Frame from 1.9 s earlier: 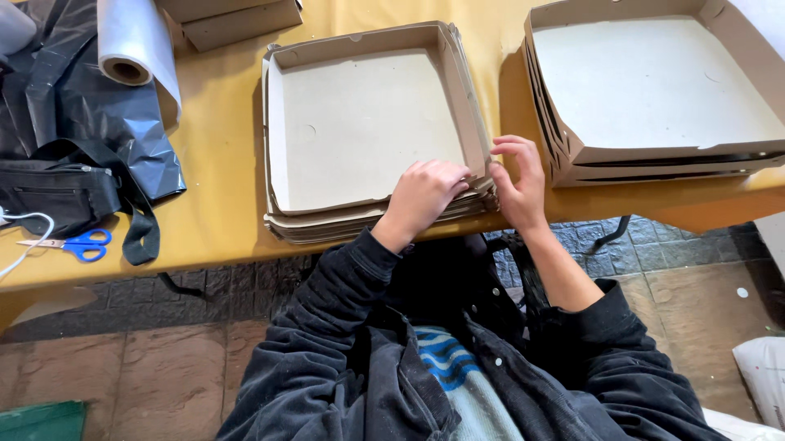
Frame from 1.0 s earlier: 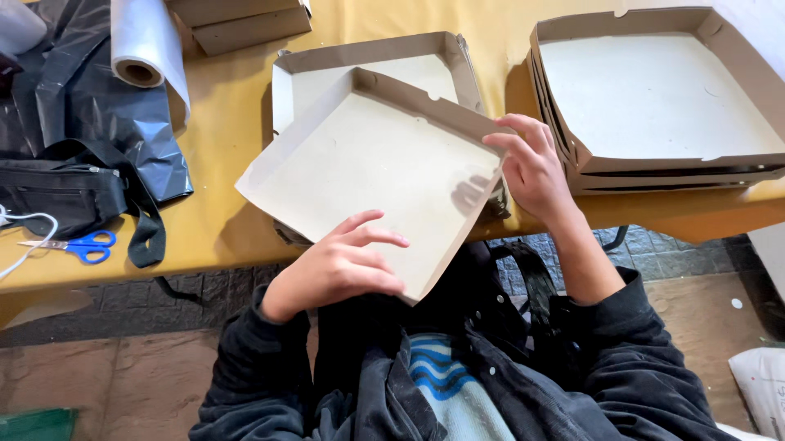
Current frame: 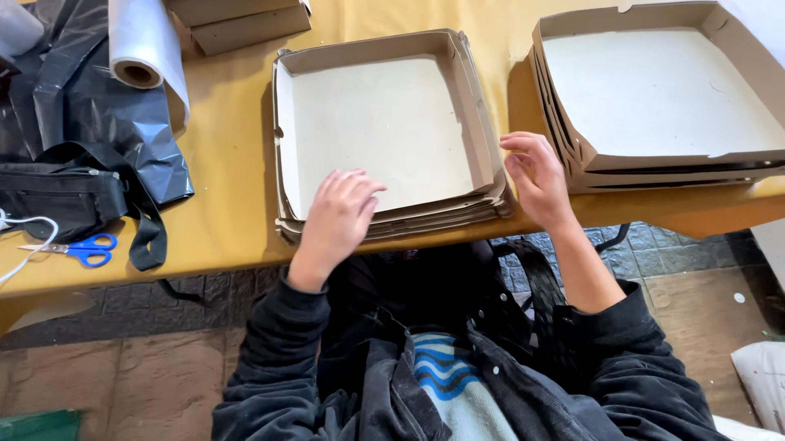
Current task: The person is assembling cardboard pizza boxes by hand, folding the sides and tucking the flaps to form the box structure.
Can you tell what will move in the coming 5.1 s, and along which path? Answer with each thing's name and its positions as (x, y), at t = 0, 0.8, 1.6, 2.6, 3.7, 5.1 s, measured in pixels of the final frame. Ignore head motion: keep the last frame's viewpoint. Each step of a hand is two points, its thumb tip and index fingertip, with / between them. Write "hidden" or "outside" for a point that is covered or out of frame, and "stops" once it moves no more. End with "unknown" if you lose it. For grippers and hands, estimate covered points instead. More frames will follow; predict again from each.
left hand: (376, 200)/(386, 192) (473, 177)/(472, 171) (472, 223)/(467, 221) (303, 206)/(300, 205) (469, 182)/(471, 173) (338, 203)/(323, 175)
right hand: (509, 156)/(502, 144) (495, 172)/(490, 156) (499, 131)/(489, 123) (480, 172)/(476, 167) (480, 176)/(480, 161) (435, 175)/(434, 149)

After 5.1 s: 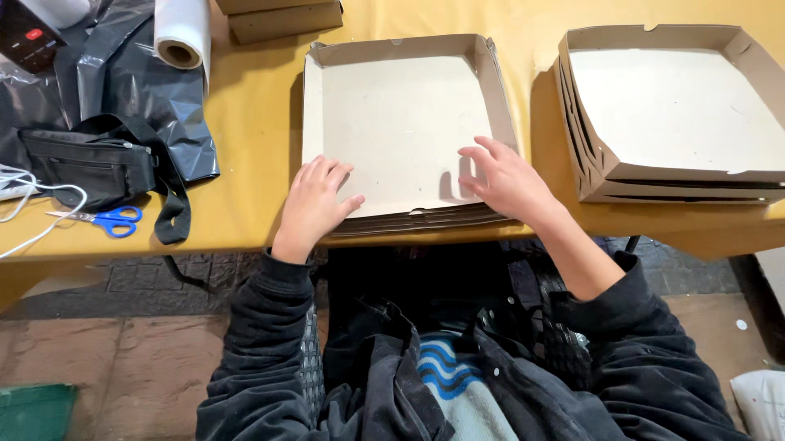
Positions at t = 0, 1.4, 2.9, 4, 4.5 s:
brown cardboard pizza box tray: (405, 130) (415, 131) (365, 194) stops
brown cardboard pizza box tray: (681, 107) (698, 107) (442, 95) (413, 110) (415, 106)
left hand: (364, 200)/(350, 171) (438, 212)/(437, 187) (452, 223)/(453, 219) (491, 185)/(492, 178) (497, 194)/(492, 189)
right hand: (462, 180)/(462, 154) (598, 172)/(626, 153) (505, 188)/(512, 181) (500, 198)/(500, 185) (509, 191)/(509, 183)

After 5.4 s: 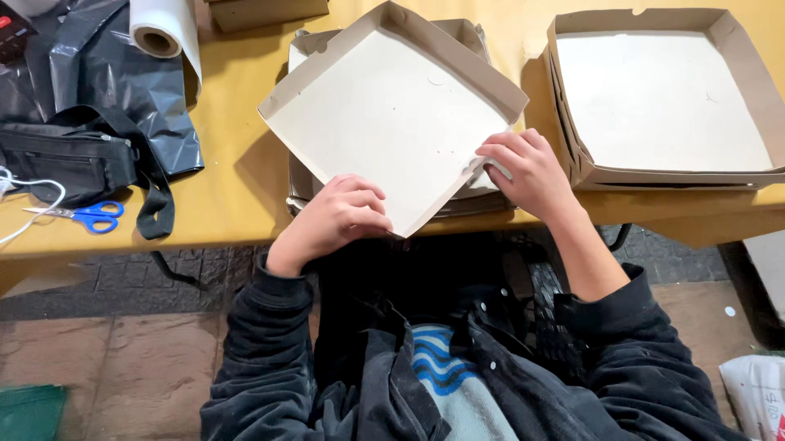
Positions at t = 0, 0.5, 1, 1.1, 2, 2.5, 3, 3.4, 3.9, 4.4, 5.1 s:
left hand: (389, 231)/(389, 230) (327, 203)/(326, 202) (289, 175)/(305, 176) (299, 168)/(318, 168) (483, 169)/(486, 163) (488, 173)/(486, 169) (481, 187)/(475, 185) (441, 225)/(436, 226) (330, 201)/(333, 200) (301, 185)/(310, 181) (457, 188)/(462, 173)
right hand: (487, 162)/(480, 153) (495, 159)/(489, 148) (488, 176)/(483, 165) (489, 177)/(487, 164) (485, 174)/(489, 149) (504, 161)/(497, 144) (520, 135)/(507, 131) (507, 139)/(502, 131) (486, 173)/(490, 163) (455, 190)/(458, 186) (506, 164)/(506, 152)

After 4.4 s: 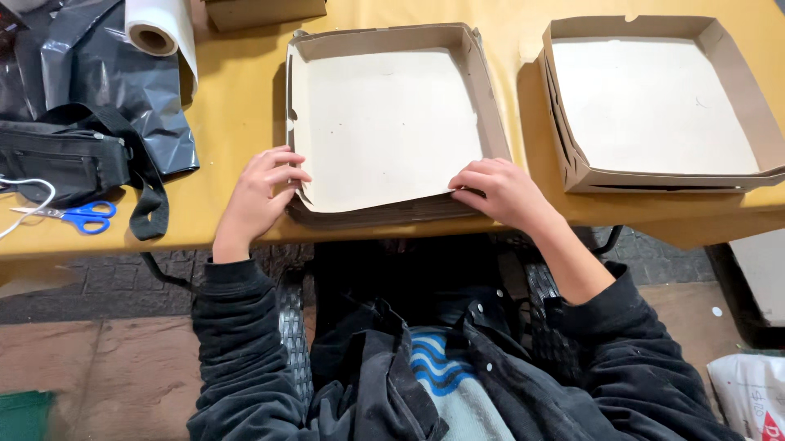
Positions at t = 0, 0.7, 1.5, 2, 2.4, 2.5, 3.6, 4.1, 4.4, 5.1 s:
brown cardboard pizza box tray: (392, 120) (387, 118) (389, 116) (394, 114) (410, 131) (412, 135) (395, 112) stops
left hand: (299, 186)/(308, 183) (454, 190)/(459, 176) (490, 181)/(490, 164) (498, 180)/(491, 176) (497, 221)/(488, 215) (495, 230)/(487, 223) (301, 176)/(305, 177) (416, 181)/(418, 176) (484, 171)/(485, 160) (489, 167)/(490, 154)
right hand: (453, 193)/(456, 189) (503, 167)/(503, 155) (504, 164)/(504, 150) (522, 147)/(509, 141) (514, 152)/(517, 148) (514, 149)/(520, 144) (486, 180)/(484, 175) (488, 180)/(484, 174) (489, 178)/(486, 166) (499, 164)/(504, 158)

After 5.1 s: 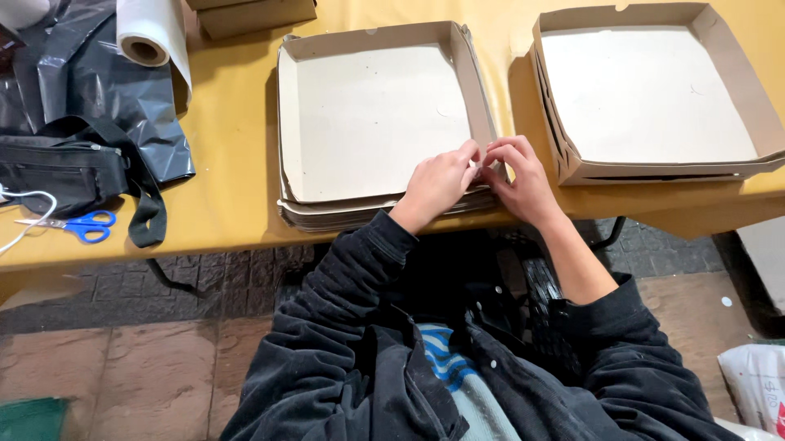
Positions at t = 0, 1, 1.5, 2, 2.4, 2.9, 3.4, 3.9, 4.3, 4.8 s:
brown cardboard pizza box tray: (378, 116) (379, 130) (380, 135) (376, 127) (376, 127) (378, 125) (375, 118) (373, 112) (370, 129) (370, 129)
left hand: (472, 172)/(473, 158) (344, 200)/(328, 172) (342, 209)/(329, 175) (323, 194)/(322, 159) (316, 107)/(318, 77) (326, 81)/(316, 47) (326, 74)/(315, 49) (325, 73)/(315, 47) (324, 92)/(320, 60) (397, 159)/(398, 119)
right hand: (483, 168)/(487, 162) (439, 188)/(438, 160) (440, 196)/(441, 161) (443, 163)/(442, 141) (415, 76)/(412, 58) (415, 54)/(413, 24) (407, 50)/(415, 25) (407, 47)/(415, 20) (417, 67)/(410, 19) (419, 139)/(411, 92)

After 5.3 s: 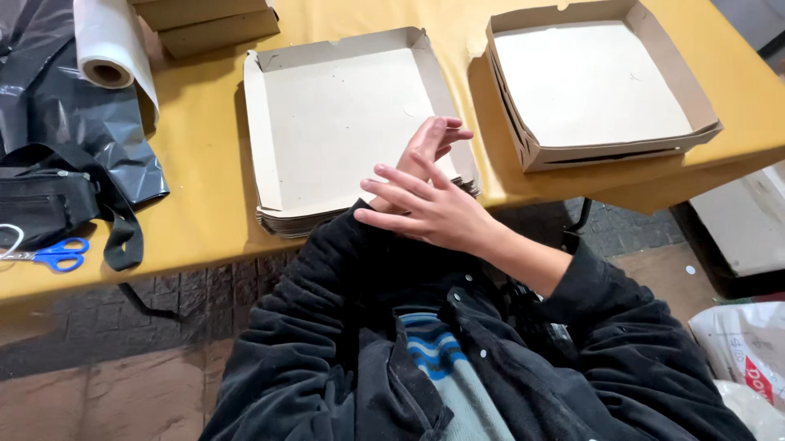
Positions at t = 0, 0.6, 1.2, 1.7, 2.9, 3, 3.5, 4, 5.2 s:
brown cardboard pizza box tray: (592, 80) (592, 80) (594, 78) (592, 75) (463, 44) (435, 55) (358, 105) (352, 122) (349, 125)
left hand: (438, 120)/(459, 122) (486, 102)/(504, 99) (528, 139)/(546, 134) (534, 122)/(539, 127) (403, 140)/(389, 126) (373, 152)/(360, 140) (290, 191)/(275, 184) (309, 197)/(295, 196) (447, 173)/(445, 165)
right hand: (386, 227)/(353, 213) (400, 249)/(354, 263) (431, 245)/(413, 222) (567, 142)/(585, 117) (579, 106)/(606, 93) (552, 111)/(577, 102) (459, 161)/(469, 149) (452, 167)/(457, 155) (464, 149)/(458, 140)

